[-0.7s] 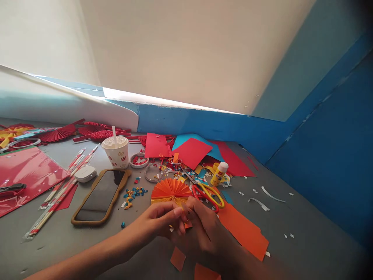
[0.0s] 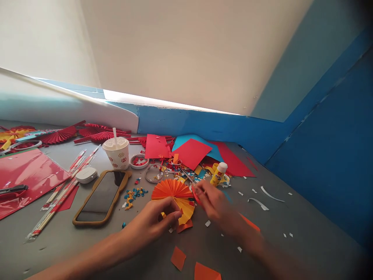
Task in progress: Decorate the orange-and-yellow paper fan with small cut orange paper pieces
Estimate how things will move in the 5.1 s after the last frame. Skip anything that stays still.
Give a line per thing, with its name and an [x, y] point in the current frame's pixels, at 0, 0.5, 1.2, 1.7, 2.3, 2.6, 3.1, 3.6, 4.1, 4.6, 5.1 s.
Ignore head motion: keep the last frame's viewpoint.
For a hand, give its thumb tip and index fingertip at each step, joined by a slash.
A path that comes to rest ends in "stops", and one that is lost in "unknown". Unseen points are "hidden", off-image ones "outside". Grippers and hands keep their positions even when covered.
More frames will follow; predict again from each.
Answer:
red and yellow scissors: [197, 187] [201, 192] [193, 192] [182, 218] [183, 218] [184, 220] [184, 219] [185, 217] [186, 217] [187, 217] hidden
tiny orange paper cutout: [180, 213] [176, 205] [167, 183] [162, 179] [166, 185] [168, 188] [167, 187] [165, 185] [164, 182] [163, 180] [166, 182]
left hand: [184, 212]/[181, 223] [179, 202]/[175, 213] [168, 184]/[166, 196] [161, 178]/[159, 192] [168, 186]/[164, 199] [170, 190]/[167, 203] [169, 188]/[169, 200] [167, 186]/[165, 199] [164, 182]/[163, 193] [163, 180]/[162, 190] [166, 181]/[166, 188]
right hand: [197, 190]/[199, 199] [206, 200]/[207, 192] [195, 199]/[189, 202] outside/[173, 211] [178, 250]/[177, 219] [174, 233]/[177, 222] [176, 224]/[176, 221] [178, 224]/[178, 222] [180, 224]/[177, 219] [181, 225]/[181, 222] unknown

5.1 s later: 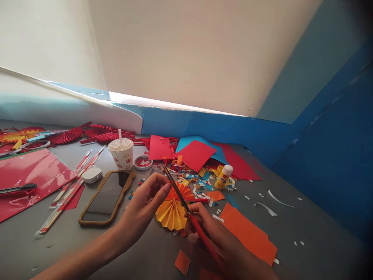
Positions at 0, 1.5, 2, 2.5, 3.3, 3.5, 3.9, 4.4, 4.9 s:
red and yellow scissors: hidden [217, 195] [226, 203] stops
tiny orange paper cutout: [171, 184] [174, 190] [187, 206] [186, 204] [187, 206] [184, 204] [185, 207] [191, 223] [193, 232]
left hand: [171, 183]/[171, 190] [177, 189]/[174, 196] [186, 210]/[184, 213] [188, 205]/[188, 210] [188, 206]/[191, 213] [186, 205]/[192, 210] [189, 206]/[187, 215] [193, 215]/[188, 224] [196, 224]/[189, 234]

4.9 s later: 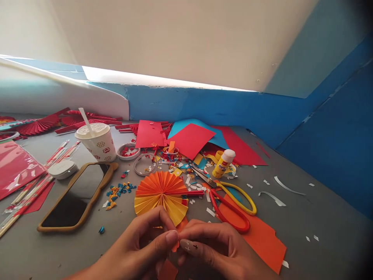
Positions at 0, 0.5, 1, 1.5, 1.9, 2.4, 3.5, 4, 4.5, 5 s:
tiny orange paper cutout: [176, 243] [176, 243] [176, 243] [179, 235] [181, 232] [182, 243] [179, 238] [179, 242] [163, 220] [157, 222]
small orange paper square: [168, 271] [168, 271] [168, 271] [168, 271] [168, 271] [168, 271] [168, 271] [168, 271] [168, 271] [179, 265]
creased orange paper piece: outside outside outside outside outside outside outside outside [203, 266] [210, 246]
left hand: [180, 232]/[173, 242] [182, 228]/[175, 242] [181, 228]/[173, 242] [182, 236]/[178, 241] [180, 233]/[182, 250] [184, 237]/[186, 265] [183, 229]/[189, 258] [184, 234]/[185, 249] [170, 212]/[166, 234] [167, 213]/[163, 232]
right hand: [187, 245]/[173, 250] [187, 242]/[171, 245] [186, 250]/[175, 243] [185, 241]/[178, 240] [187, 241]/[184, 229] [188, 250]/[179, 241] [193, 264]/[175, 249] [194, 254]/[202, 272] [192, 268]/[198, 278] outside/[161, 275]

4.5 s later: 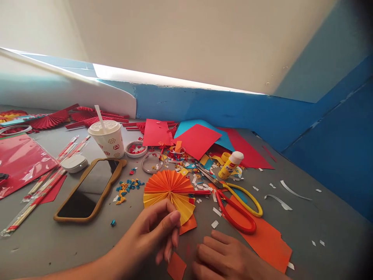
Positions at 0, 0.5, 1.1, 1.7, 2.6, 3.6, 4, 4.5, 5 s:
thin tape roll: [153, 163] [153, 163] [153, 163] [153, 163] [154, 153] [164, 180] [169, 186] [149, 156] [146, 166]
tiny orange paper cutout: [178, 215] [174, 217] [193, 253] [190, 243] outside hidden hidden hidden hidden
small orange paper square: [177, 267] [191, 258] [208, 247] stops
creased orange paper piece: [212, 261] [222, 244] [231, 275] stops
left hand: [182, 209]/[177, 229] [180, 210]/[175, 227] [195, 240]/[196, 250] [190, 227]/[194, 215] [154, 167]/[154, 166] [165, 203]/[174, 206] [167, 203]/[166, 219] [150, 170]/[157, 172] [168, 182]/[175, 183]
right hand: [201, 263]/[206, 273] outside/[171, 268] [207, 251]/[196, 252] [208, 244]/[195, 244] [187, 197]/[178, 173] [174, 199]/[163, 192] [169, 200]/[168, 205] [187, 168]/[170, 172] [188, 165]/[167, 176]

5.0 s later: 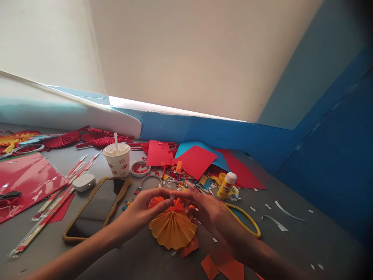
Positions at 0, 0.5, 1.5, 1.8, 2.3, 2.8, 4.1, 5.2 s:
tiny orange paper cutout: hidden hidden hidden hidden [198, 259] [187, 238] [187, 237] [192, 236]
left hand: [174, 200]/[180, 201] [177, 205]/[179, 218] [176, 200]/[179, 212] [181, 211]/[186, 208] outside/[207, 268] [191, 237]/[182, 213] [191, 235]/[184, 217] [190, 230]/[182, 211]
right hand: [191, 185]/[174, 194] [184, 194]/[175, 194] [187, 204]/[190, 218] [221, 179]/[200, 186] [219, 195]/[201, 203] [214, 204]/[191, 233] [208, 220]/[186, 230] [198, 236]/[192, 208]

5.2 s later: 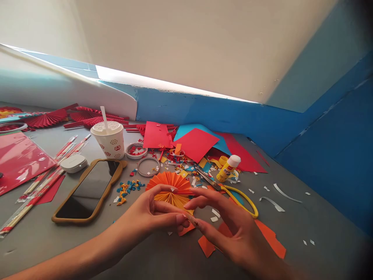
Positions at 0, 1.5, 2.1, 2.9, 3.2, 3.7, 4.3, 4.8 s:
tiny orange paper cutout: [190, 219] [185, 206] [185, 210] [184, 210] [185, 211] [184, 218] [185, 216] [186, 215]
left hand: [189, 213]/[180, 193] [183, 201]/[174, 184] [185, 205]/[175, 186] [184, 205]/[175, 186] [184, 206]/[174, 186] [186, 210]/[177, 189] stops
right hand: [196, 219]/[192, 191] [200, 231]/[191, 230] [201, 236]/[192, 231] [202, 240]/[193, 234] [200, 265]/[185, 248] [213, 233]/[184, 217] [211, 229]/[189, 217] [219, 214]/[186, 209]

